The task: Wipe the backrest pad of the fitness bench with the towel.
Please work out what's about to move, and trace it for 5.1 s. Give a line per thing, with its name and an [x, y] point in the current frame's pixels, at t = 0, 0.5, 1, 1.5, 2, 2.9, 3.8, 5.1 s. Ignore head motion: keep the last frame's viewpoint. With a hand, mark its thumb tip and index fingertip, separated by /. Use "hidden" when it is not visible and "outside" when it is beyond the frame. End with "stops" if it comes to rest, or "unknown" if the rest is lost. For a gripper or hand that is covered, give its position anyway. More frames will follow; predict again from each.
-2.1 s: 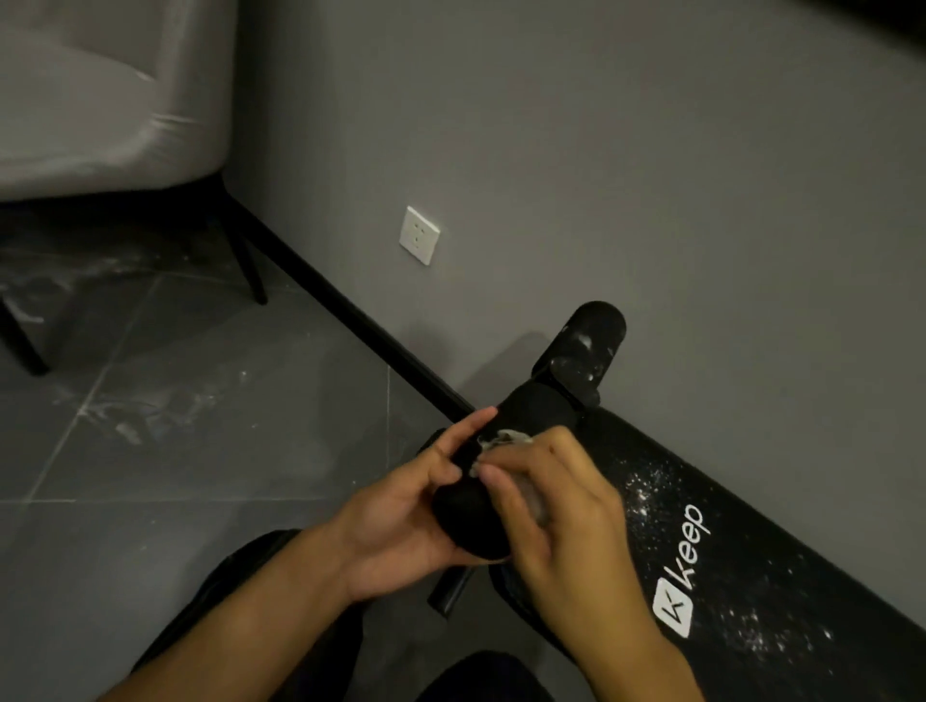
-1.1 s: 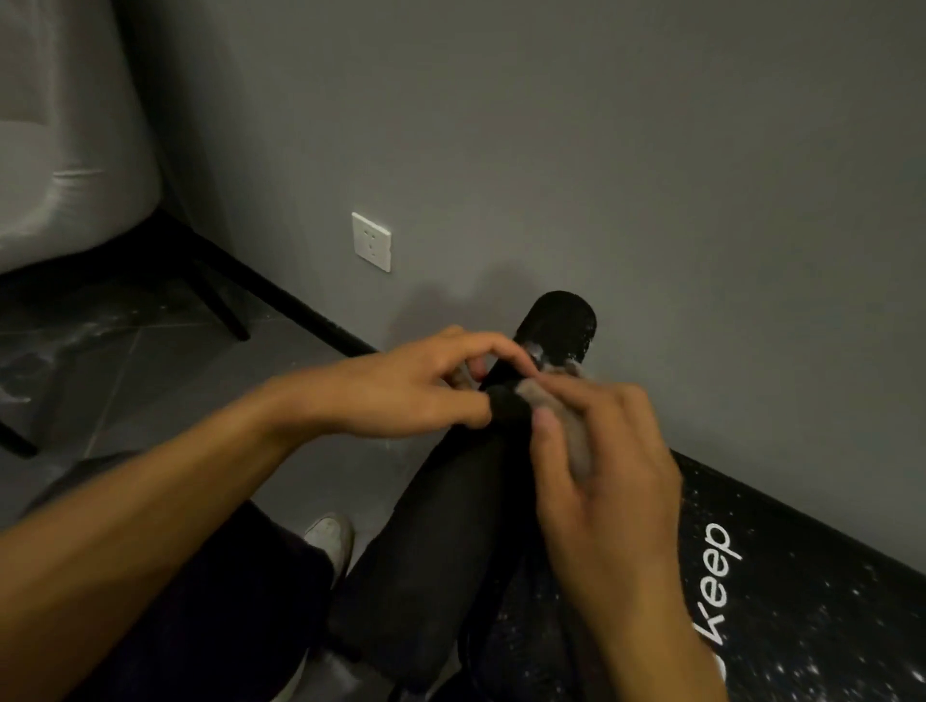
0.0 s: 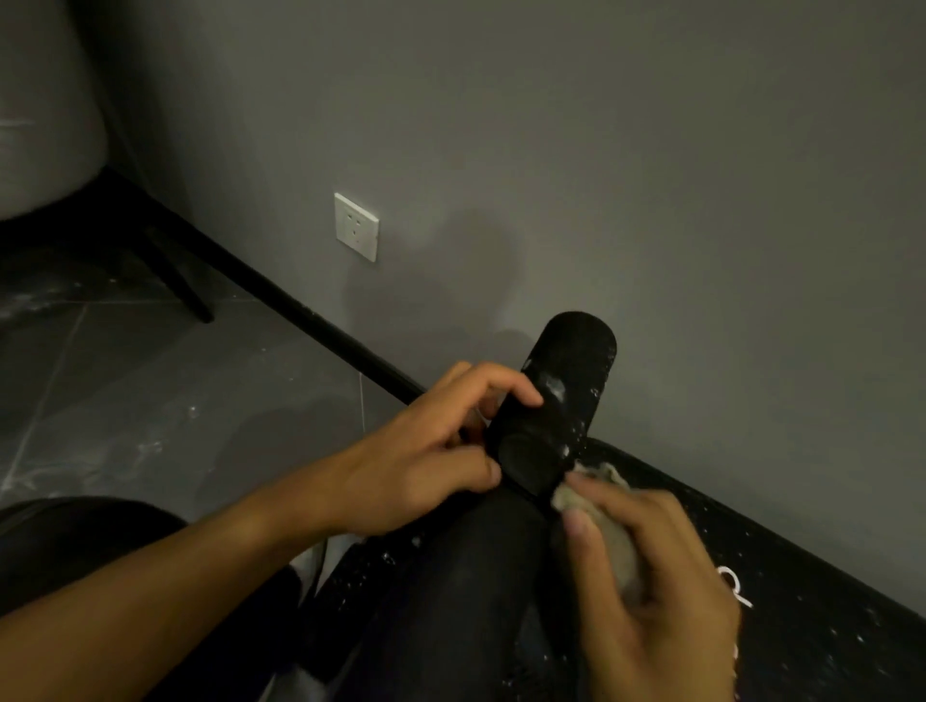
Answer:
small grey towel: [605, 524] [629, 429] [591, 372] [607, 432] [596, 369] [597, 361] [594, 427] [587, 342]
left hand: [495, 475]/[548, 407] [524, 402]/[562, 339] [537, 421]/[566, 328] [545, 427]/[567, 320] [549, 427]/[567, 321] [557, 431]/[574, 319] [556, 426]/[569, 317] [568, 424]/[565, 305]
right hand: [569, 510]/[565, 477] [605, 414]/[604, 393] [570, 384]/[557, 367] [573, 427]/[565, 419] [581, 381]/[574, 363] [572, 368]/[567, 360] [566, 435]/[551, 428] [575, 349]/[568, 345]

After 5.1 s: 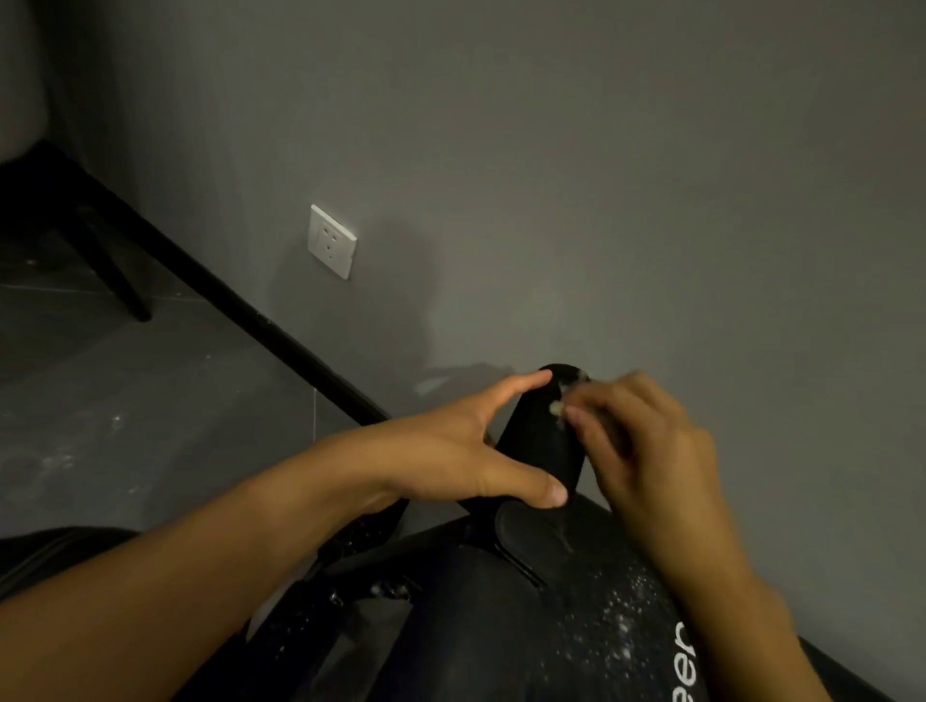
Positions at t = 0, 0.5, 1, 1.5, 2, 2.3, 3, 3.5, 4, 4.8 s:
small grey towel: [582, 404] [592, 393] [587, 393] [574, 371] [648, 435] [597, 425] [580, 432] [594, 457] [582, 440] [592, 376]
left hand: [563, 491]/[560, 363] [565, 485]/[558, 363] [564, 481]/[557, 364] [560, 479]/[558, 370] [578, 502]/[563, 365] [522, 470]/[566, 372] [525, 489]/[556, 375] [555, 507]/[572, 368] [551, 502]/[566, 371] [545, 499]/[559, 367]
right hand: [570, 411]/[561, 405] [581, 394]/[574, 389] [578, 393]/[572, 386] [568, 373]/[563, 370] [627, 417]/[612, 392] [585, 415]/[567, 404] [571, 431]/[549, 425] [568, 464]/[565, 457] [554, 446]/[546, 443] [571, 371]/[568, 366]

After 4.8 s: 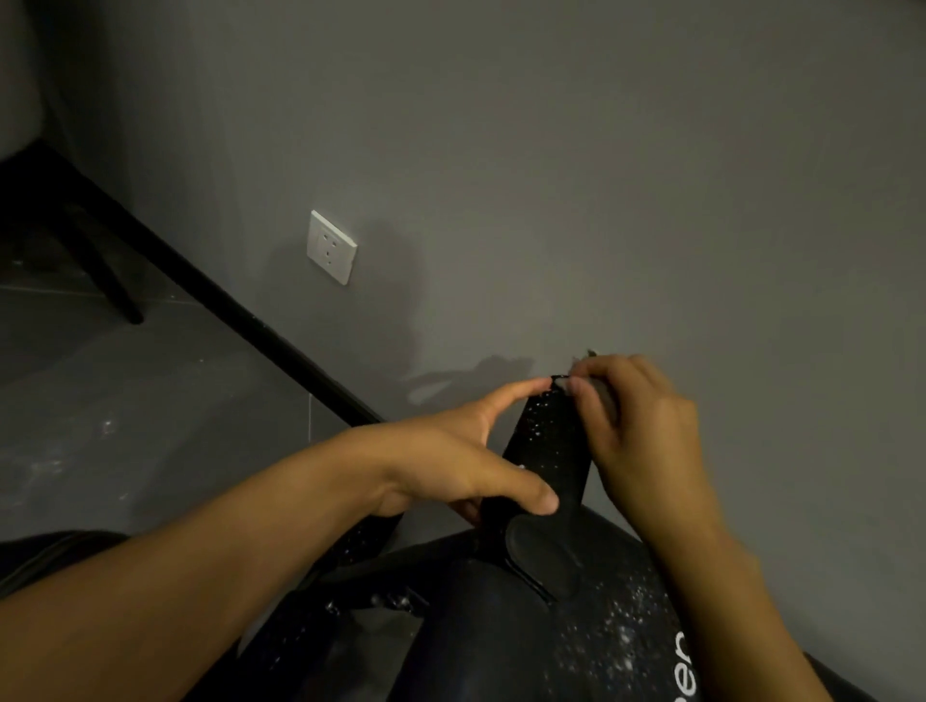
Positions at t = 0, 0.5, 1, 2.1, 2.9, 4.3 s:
small grey towel: [596, 388] [615, 398] [610, 401] [596, 369] [609, 482] [612, 486]
left hand: [552, 512]/[565, 380] [561, 505]/[568, 380] [556, 522]/[570, 383] [558, 506]/[559, 383] [551, 486]/[565, 383] [541, 490]/[566, 389]
right hand: [576, 383]/[573, 378] [588, 392]/[582, 386] [583, 399]/[578, 394] [581, 371]/[578, 365] [580, 481]/[568, 470] [577, 470]/[568, 461]

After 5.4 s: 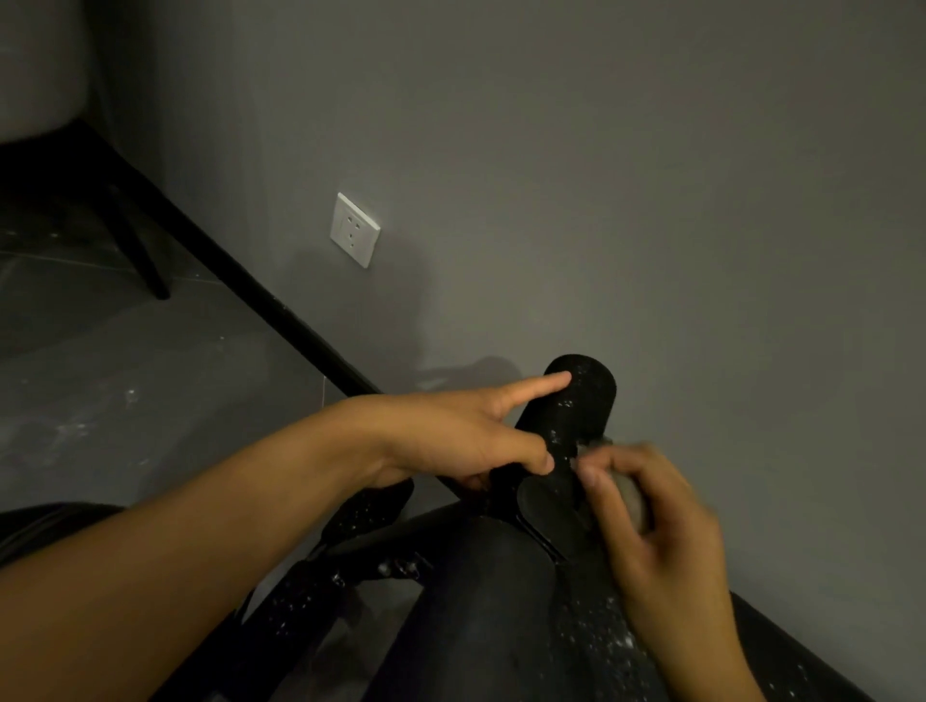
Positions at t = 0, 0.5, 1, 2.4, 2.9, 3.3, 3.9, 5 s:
small grey towel: [618, 483] [614, 502] [588, 434] [596, 387] [580, 377] [594, 418] [587, 468] [618, 433]
left hand: [554, 458]/[579, 365] [556, 465]/[573, 368] [559, 459]/[572, 361] [558, 460]/[561, 360] [559, 460]/[558, 369] [550, 468]/[561, 370] [504, 465]/[558, 376] [526, 433]/[560, 387]
right hand: [581, 466]/[573, 468] [576, 503]/[575, 487] [561, 435]/[558, 412] [579, 393]/[581, 394] [560, 381]/[556, 374] [577, 427]/[571, 410] [568, 473]/[555, 451] [644, 386]/[624, 392]

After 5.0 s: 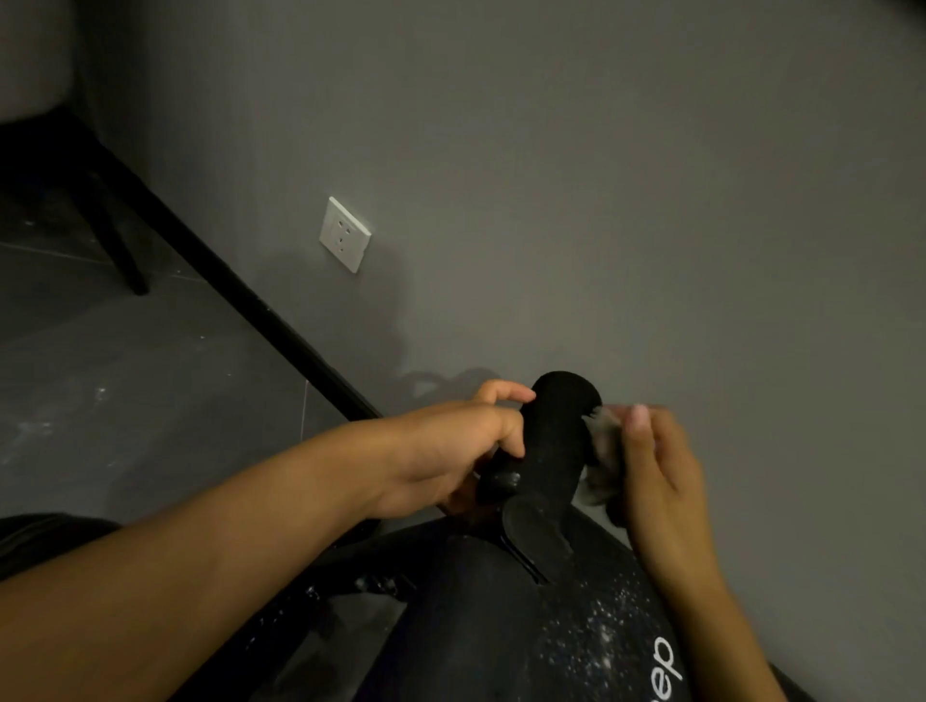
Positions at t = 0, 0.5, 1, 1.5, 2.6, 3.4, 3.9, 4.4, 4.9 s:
small grey towel: [603, 453] [623, 396] [566, 474] [548, 434] [541, 445] [579, 486] [551, 460] [552, 500] [567, 537]
left hand: [513, 451]/[548, 404] [552, 477]/[561, 400] [517, 447]/[570, 399] [503, 446]/[554, 393] [494, 455]/[560, 391] [502, 450]/[554, 388] stops
right hand: [630, 407]/[611, 413] [606, 399]/[612, 390] [546, 488]/[546, 473] [548, 444]/[537, 432] [526, 448]/[511, 451] [562, 491]/[554, 473] [571, 472]/[539, 468] [571, 518]/[536, 514] [541, 545]/[533, 516]

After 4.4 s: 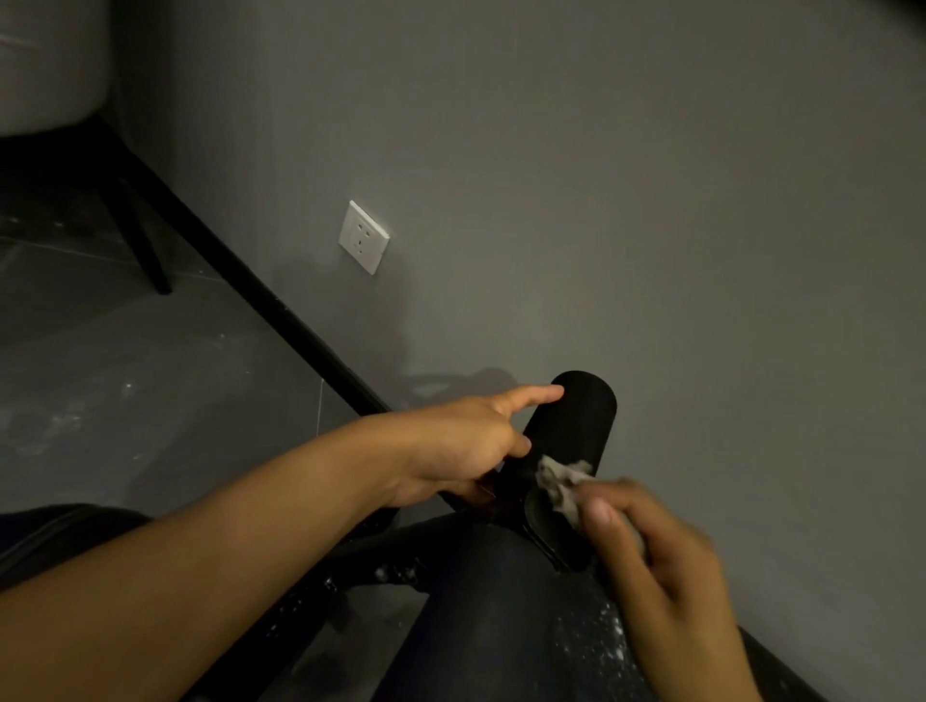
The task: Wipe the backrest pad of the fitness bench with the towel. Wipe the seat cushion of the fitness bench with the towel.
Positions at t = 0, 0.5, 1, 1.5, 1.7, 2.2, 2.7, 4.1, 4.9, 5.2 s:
small grey towel: [572, 491] [586, 526] [638, 414] [615, 409] [599, 486] [615, 537] outside outside outside [527, 639]
black foam roller pad: [567, 430] [569, 431] [564, 434] [561, 434] [567, 430] [572, 433] [576, 448] stops
left hand: [523, 444]/[571, 386] [526, 443]/[573, 388] [548, 455]/[540, 381] [566, 458]/[561, 397] [557, 456]/[565, 394] [560, 448]/[570, 394] [602, 598]/[615, 441] outside outside outside/[524, 701]
right hand: [591, 507]/[556, 504] [561, 533]/[554, 506] [650, 400]/[630, 388] [608, 401]/[597, 384] [597, 503]/[574, 485] [612, 542]/[586, 529] outside/[721, 683] outside outside [512, 701]/[531, 688]

